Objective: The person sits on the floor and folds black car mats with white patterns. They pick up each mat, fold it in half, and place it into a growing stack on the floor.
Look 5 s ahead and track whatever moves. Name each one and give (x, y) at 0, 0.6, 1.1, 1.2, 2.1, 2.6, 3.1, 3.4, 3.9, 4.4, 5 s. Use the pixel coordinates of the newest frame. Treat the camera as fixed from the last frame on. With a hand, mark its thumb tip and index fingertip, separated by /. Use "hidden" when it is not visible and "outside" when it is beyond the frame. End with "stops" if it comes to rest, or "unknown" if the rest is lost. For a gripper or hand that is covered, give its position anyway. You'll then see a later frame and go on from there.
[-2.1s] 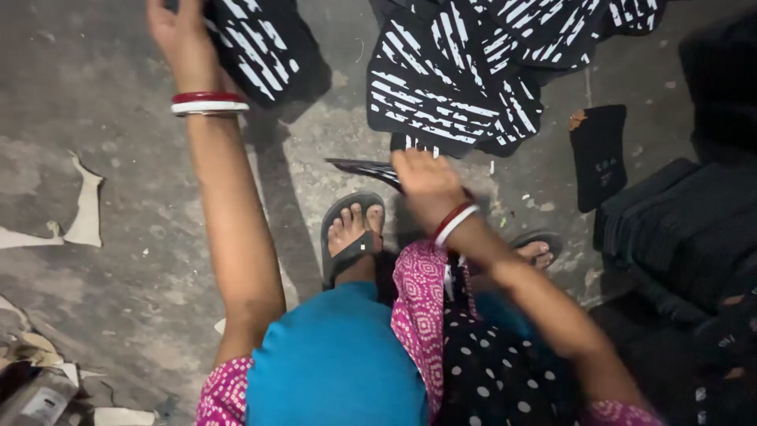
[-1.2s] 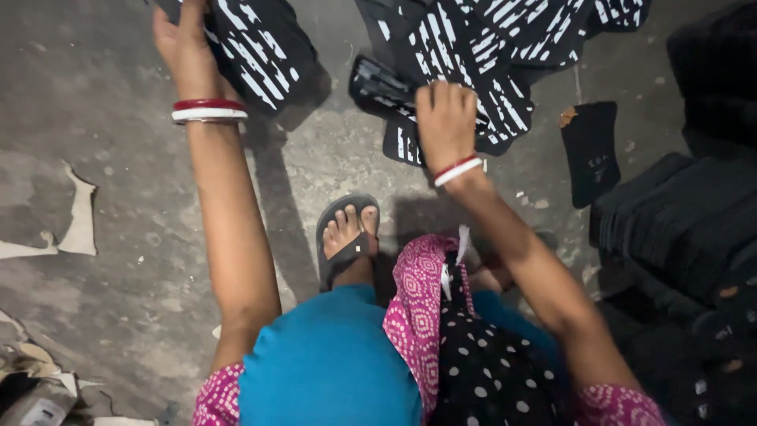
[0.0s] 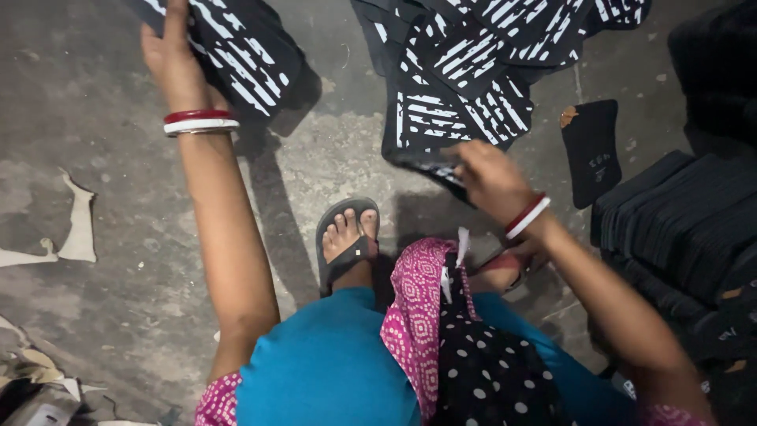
stack of black mats with white stripes: (237, 50) (347, 68) (375, 66) (376, 61) (339, 48) (293, 82) (305, 72) (296, 68) (296, 74) (249, 84) (257, 75)
bunch of black mats with white stripes: (440, 169) (459, 71) (469, 36) (439, 46) hidden hidden hidden hidden hidden hidden hidden
left hand: outside (291, 25)/(332, 14) (315, 54)/(359, 25) (340, 52)/(368, 30) (276, 66)/outside (235, 116)/(201, 59) (258, 89)/(241, 59) (255, 87)/(238, 60) (250, 86)/(228, 72) (213, 105)/(163, 79) (471, 67)/(477, 6)
right hand: (460, 168)/(455, 153) (484, 57)/(483, 26) (469, 58)/(463, 49) (432, 74)/(429, 62) (403, 99)/(409, 77) (349, 95)/(347, 52) (360, 75)/(359, 24) (347, 66)/(340, 34) (351, 75)/(348, 45) (323, 68)/(332, 14) outside

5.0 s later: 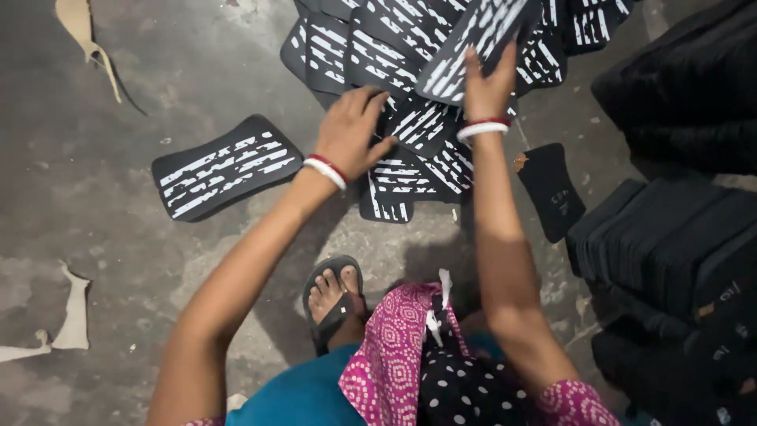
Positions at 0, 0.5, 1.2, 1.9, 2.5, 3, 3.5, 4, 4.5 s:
bunch of black mats with white stripes: (475, 45) (496, 65) (531, 83) (564, 95) (431, 143) (424, 147) (425, 134) (399, 114) (394, 142)
left hand: (392, 139)/(386, 96) (394, 138)/(391, 97) (394, 134)/(397, 98) (399, 145)/(395, 101) (387, 117)/(381, 104) (411, 135)/(403, 102) (403, 129)/(401, 100) (368, 125)/(360, 72) (315, 125)/(314, 99)
right hand: (470, 56)/(523, 40) (503, 71)/(510, 67) (523, 91)/(540, 79) (547, 104)/(548, 98) (445, 153)/(426, 144) (424, 178)/(403, 179) (454, 151)/(464, 121) (448, 141)/(435, 111) (407, 146)/(392, 129)

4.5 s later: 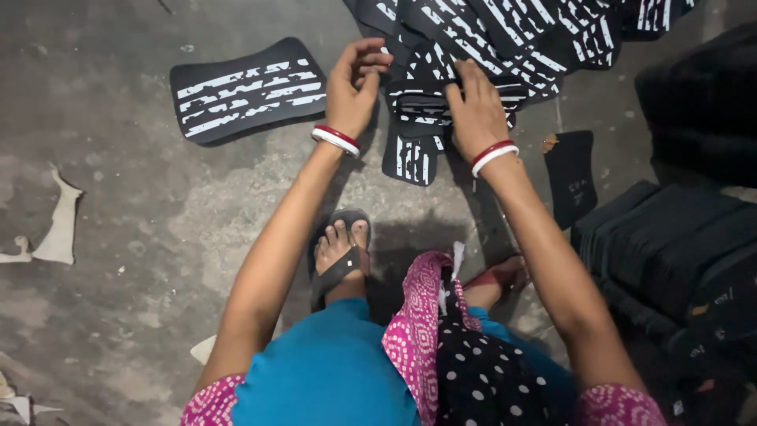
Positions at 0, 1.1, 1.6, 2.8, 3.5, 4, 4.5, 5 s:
bunch of black mats with white stripes: (452, 106) (464, 89) (461, 114) (448, 158) (432, 101) (439, 141) (419, 144) (414, 118)
left hand: (371, 72)/(378, 42) (424, 71)/(406, 52) (437, 105)/(429, 74) (372, 97)/(381, 83) (397, 123)/(388, 101) (396, 135)/(385, 111) (404, 143)/(384, 117) (379, 127)/(345, 75)
right hand: (462, 114)/(451, 93) (478, 90)/(492, 62) (466, 117)/(488, 80) (470, 175)/(454, 140) (438, 113)/(458, 90) (443, 144)/(461, 118) (420, 139)/(441, 123) (436, 151)/(448, 132)

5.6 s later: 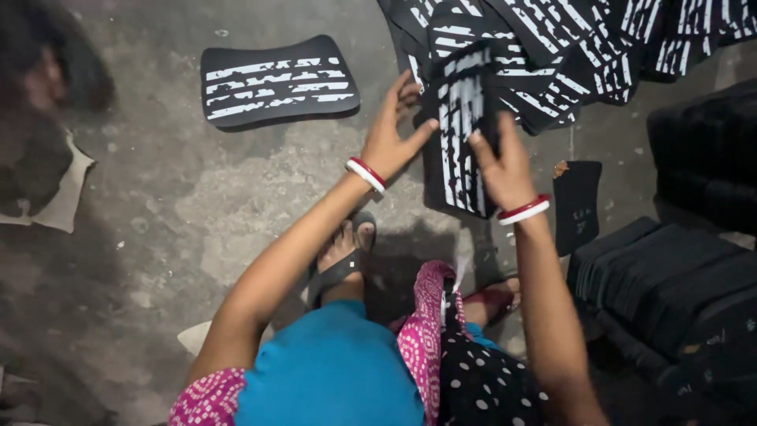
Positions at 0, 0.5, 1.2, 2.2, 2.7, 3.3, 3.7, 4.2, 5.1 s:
stack of black mats with white stripes: (278, 83) (278, 83) (278, 83) (278, 83) (253, 88) (261, 90) (275, 109) (261, 73) (281, 65)
bunch of black mats with white stripes: (464, 133) (454, 143) (453, 150) (407, 113) hidden hidden hidden hidden hidden
left hand: (432, 123)/(412, 70) (400, 146)/(417, 122) (440, 174)/(425, 120) (349, 117)/(345, 81) (204, 95)/(166, 63) (231, 115)/(187, 73) (253, 142)/(224, 96) (280, 107)/(225, 65) (251, 119)/(216, 78)
right hand: (470, 136)/(481, 114) (496, 154)/(514, 117) (477, 170)/(493, 140) (447, 137)/(471, 107) (303, 84)/(312, 41) (308, 110)/(327, 64) (330, 114)/(336, 78) (332, 107)/(340, 54) (354, 98)/(347, 51)

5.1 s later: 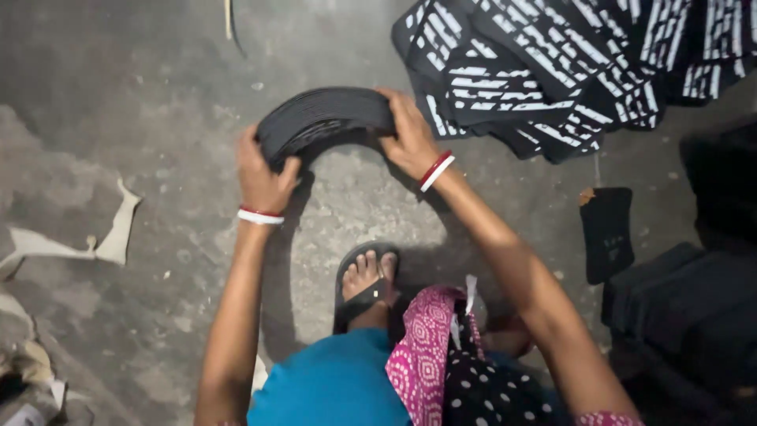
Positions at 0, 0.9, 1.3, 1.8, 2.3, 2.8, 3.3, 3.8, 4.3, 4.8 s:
stack of black mats with white stripes: (325, 120) (343, 158) stops
bunch of black mats with white stripes: hidden outside outside (633, 65) (565, 37) (590, 15) (561, 84) (557, 84) (593, 107) (571, 112)
left hand: (292, 156)/(264, 122) (442, 184)/(442, 155) (526, 239)/(541, 216) (445, 231)/(446, 212) (510, 109)/(517, 67) (509, 132)/(478, 82) (481, 115)/(470, 102) (465, 110)/(472, 96) (544, 162)/(506, 149) (548, 151)/(514, 147)
right hand: (387, 135)/(382, 94) outside outside (612, 78)/(668, 21) (571, 90)/(575, 21) (622, 33)/(603, 1) (560, 143)/(548, 96) (593, 104)/(563, 73) (575, 159)/(595, 107) (580, 139)/(618, 86)

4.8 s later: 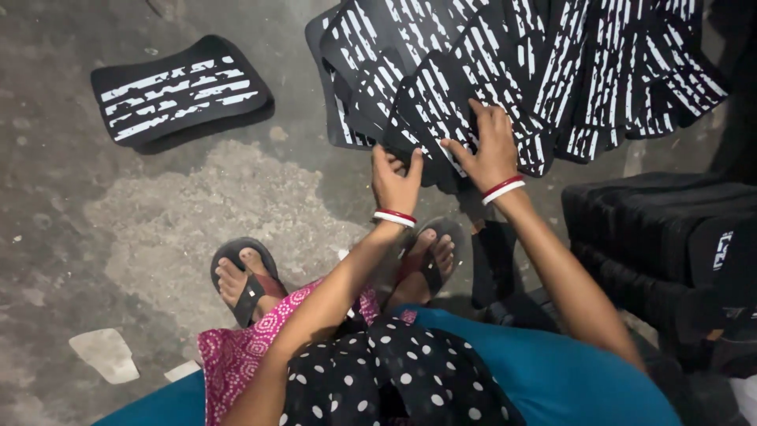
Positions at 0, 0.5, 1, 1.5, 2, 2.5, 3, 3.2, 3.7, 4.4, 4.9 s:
bunch of black mats with white stripes: (438, 116) (400, 131) (382, 130) (381, 131) (366, 103) (371, 98) (368, 80) stops
bunch of black mats with white stripes: (603, 83) (603, 83) (603, 83) (603, 83) (603, 83) (603, 83) (632, 107) (630, 104) (595, 107) (581, 109) (641, 106)
left hand: (421, 152)/(395, 145) (398, 128)/(383, 113) (387, 123)/(378, 108) (314, 121)/(347, 102) (331, 117)/(360, 104) (345, 100)/(375, 94) (379, 129)/(364, 120) (384, 132)/(356, 122) (397, 135)/(356, 111) (503, 109)/(500, 57) (467, 131)/(454, 87)
right hand: (444, 143)/(475, 101) (425, 139)/(440, 111) (405, 138)/(419, 118) (405, 135)/(400, 115) (407, 128)/(395, 87) (396, 107)/(410, 77) (655, 87)/(645, 80) (615, 85)/(656, 76) (577, 90)/(594, 80) (565, 95)/(586, 68) (642, 84)/(649, 66)

